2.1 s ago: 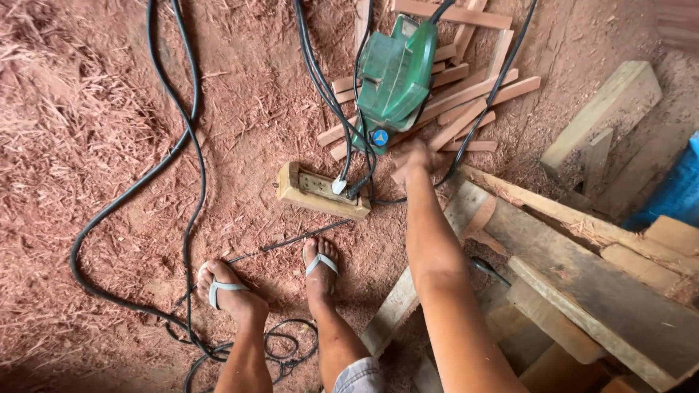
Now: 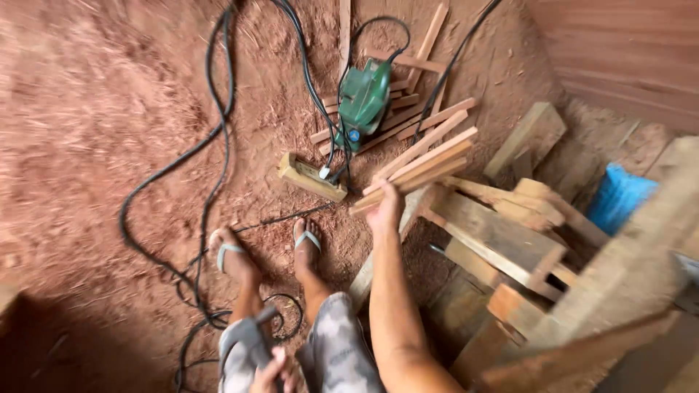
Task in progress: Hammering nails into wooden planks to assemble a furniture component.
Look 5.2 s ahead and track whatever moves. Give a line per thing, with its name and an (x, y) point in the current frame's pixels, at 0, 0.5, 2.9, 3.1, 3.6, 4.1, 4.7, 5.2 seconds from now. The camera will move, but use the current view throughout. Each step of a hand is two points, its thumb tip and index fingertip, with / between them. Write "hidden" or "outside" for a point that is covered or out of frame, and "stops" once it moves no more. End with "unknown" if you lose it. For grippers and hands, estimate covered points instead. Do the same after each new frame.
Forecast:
bunch of wooden strips: (417, 162) outside hidden hidden hidden hidden hidden hidden
right hand: (381, 183)/(384, 178) outside unknown

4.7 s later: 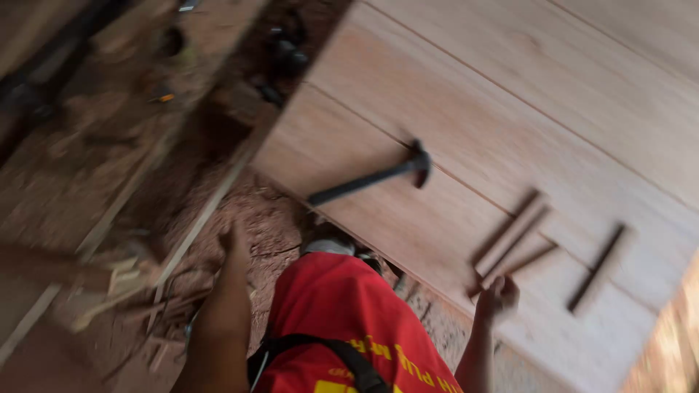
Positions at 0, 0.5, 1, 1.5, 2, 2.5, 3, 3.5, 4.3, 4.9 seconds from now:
black claw hammer: (374, 179) (374, 179) (374, 179) (374, 183) (373, 227) (397, 382) outside outside (520, 350) (520, 350)
tin can of nails: hidden (184, 49) (184, 49) (179, 49) (320, 118) (448, 237) (456, 243) stops
single wooden strip: (597, 267) (597, 267) (597, 267) (597, 267) (597, 267) (597, 267) (597, 267) (597, 267) (597, 267) (639, 298)
left hand: (232, 213)/(223, 223) (211, 159)/(207, 156) (192, 52)/(181, 42) (188, 53)/(183, 56) (305, 133)/(306, 130) (435, 253)/(431, 249) (455, 243)/(456, 240) (464, 244)/(465, 244) (457, 243)/(456, 241) (455, 243)/(456, 239)
right hand: (504, 276)/(508, 275) (423, 237)/(428, 232) (375, 224)/(394, 218) (341, 189)/(365, 196) (350, 242)/(350, 252) outside outside outside (557, 357)/(575, 356) (614, 328)/(622, 329)

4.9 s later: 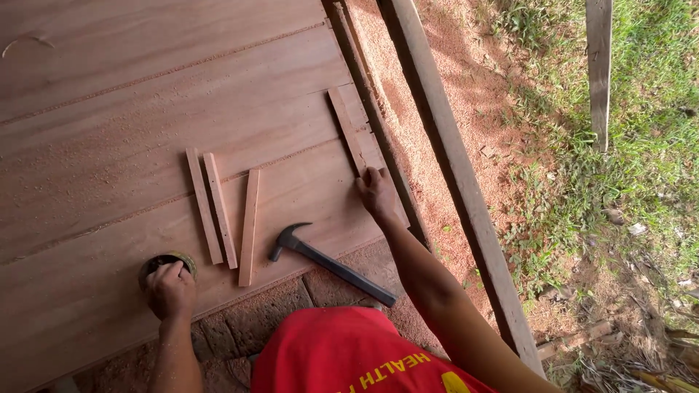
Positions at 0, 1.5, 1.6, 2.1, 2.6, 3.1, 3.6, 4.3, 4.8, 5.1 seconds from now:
black claw hammer: (333, 265) (330, 274) (327, 269) (431, 279) (406, 266) (408, 287) (412, 323) (392, 311) (391, 309) (398, 306)
small metal nail: hidden hidden hidden (345, 169) (329, 193) (347, 234) (355, 281) (357, 276) stops
left hand: (181, 267)/(181, 262) (161, 266)/(159, 261) (193, 249)/(188, 243) (345, 170)/(344, 172) (327, 187)/(329, 186) (347, 235)/(346, 233) (355, 280)/(354, 275) stops
right hand: (358, 177)/(366, 169) (334, 293)/(337, 268) (333, 291)/(334, 269) (416, 288)/(423, 282) (396, 277)/(401, 273) (399, 301)/(402, 298) (404, 329)/(407, 327) (388, 327)/(396, 315) (388, 325)/(396, 317) (393, 320)/(401, 313)

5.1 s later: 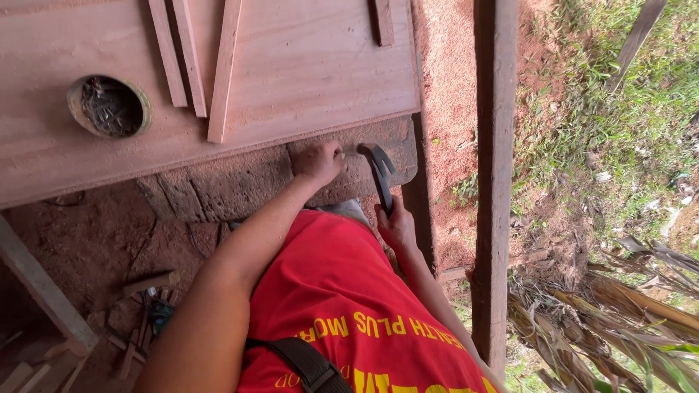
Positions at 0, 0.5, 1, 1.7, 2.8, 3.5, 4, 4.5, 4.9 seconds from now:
black claw hammer: (384, 194) (409, 208) (410, 199) (407, 195) (415, 192) (437, 98) (438, 119) (433, 125) (429, 100)
single wooden strip: (383, 19) (383, 19) (383, 19) outside outside stops
small metal nail: (346, 155) (353, 150) hidden hidden (380, 8) (378, 8) (379, 4) outside outside
left hand: (342, 156)/(340, 155) (350, 147)/(346, 146) (373, 12)/outside (383, 15)/outside (379, 4)/(374, 8) (380, 2)/(374, 9) outside outside outside
right hand: (378, 207)/(387, 202) (397, 204)/(400, 206) (400, 204)/(402, 206) (395, 199)/(398, 198) (402, 196)/(406, 200) (421, 99)/(427, 102) (423, 119)/(426, 123) (419, 122)/(423, 127) (414, 101)/(419, 103)

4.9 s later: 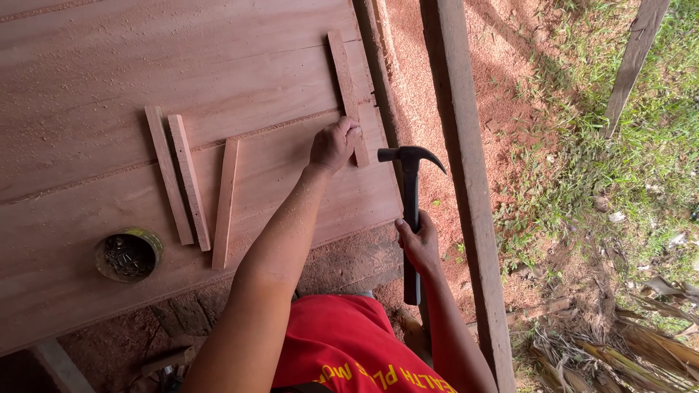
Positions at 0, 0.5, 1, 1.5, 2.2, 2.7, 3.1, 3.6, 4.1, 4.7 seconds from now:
black claw hammer: (411, 215) (406, 182) (394, 187) (400, 190) (397, 275) (397, 274) (396, 278) (417, 189) (398, 143) (399, 139)
left hand: (357, 127)/(354, 124) (359, 129)/(356, 126) (358, 131)/(359, 127) (360, 139)/(359, 132) (348, 176)/(350, 105) (348, 175)/(349, 105) (354, 160)/(348, 106) stops
right hand: (396, 219)/(402, 216) (392, 197)/(400, 186) (389, 201)/(402, 178) (393, 208)/(405, 187) (390, 290)/(402, 279) (389, 287)/(401, 275) (390, 289)/(400, 277) (405, 192)/(421, 166) (395, 149)/(404, 121) (394, 148)/(403, 120)

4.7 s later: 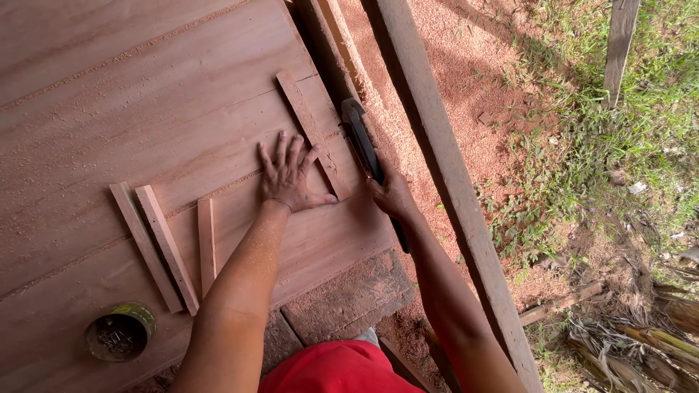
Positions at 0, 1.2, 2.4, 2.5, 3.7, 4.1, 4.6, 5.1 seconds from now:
black claw hammer: (374, 169) (378, 221) (379, 210) (387, 219) (405, 278) (399, 284) (391, 291) (395, 289)
left hand: (334, 202)/(317, 142) (329, 137)/(314, 106) (327, 134)/(314, 105) (327, 133)/(314, 104) (236, 314)/(237, 309) (141, 321)/(137, 306) (135, 325)/(135, 318) (113, 310)/(111, 305)
right hand: (370, 180)/(375, 149) (377, 243)/(386, 230) (374, 233)/(382, 225) (375, 236)/(385, 228) (393, 289)/(408, 286) (387, 293)/(401, 293) (380, 298)/(392, 299) (383, 297)/(396, 294)

